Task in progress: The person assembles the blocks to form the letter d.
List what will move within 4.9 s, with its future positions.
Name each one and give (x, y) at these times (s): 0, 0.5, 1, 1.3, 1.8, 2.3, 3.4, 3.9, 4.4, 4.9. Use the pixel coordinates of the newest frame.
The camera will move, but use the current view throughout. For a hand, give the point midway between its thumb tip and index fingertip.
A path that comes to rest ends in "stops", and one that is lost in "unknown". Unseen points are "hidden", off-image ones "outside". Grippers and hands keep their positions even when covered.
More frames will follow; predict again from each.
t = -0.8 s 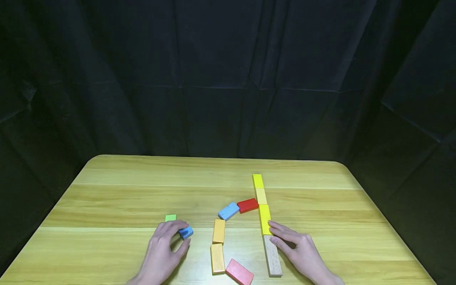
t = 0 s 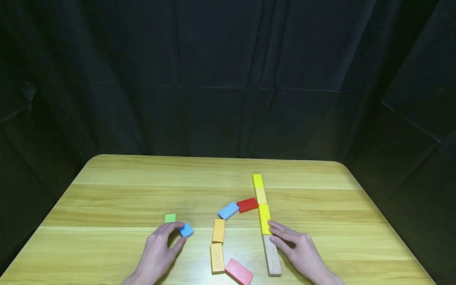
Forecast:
small blue square block: (186, 230) (202, 234) (238, 255) (250, 265) (261, 275) stops
left hand: (196, 228) (211, 232) (244, 251) (256, 259) (268, 268) (267, 270) (268, 270) (265, 268) (208, 228) (184, 216)

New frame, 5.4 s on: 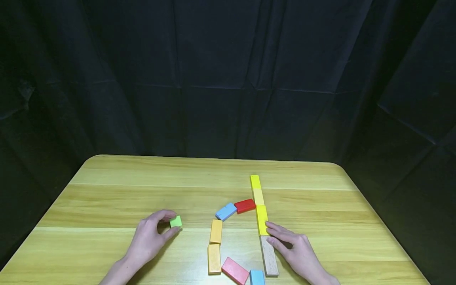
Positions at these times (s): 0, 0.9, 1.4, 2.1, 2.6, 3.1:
small green square block: (176, 222) (264, 275) (272, 280) (270, 279) (270, 279) hidden
left hand: (190, 219) (273, 268) (282, 273) stops

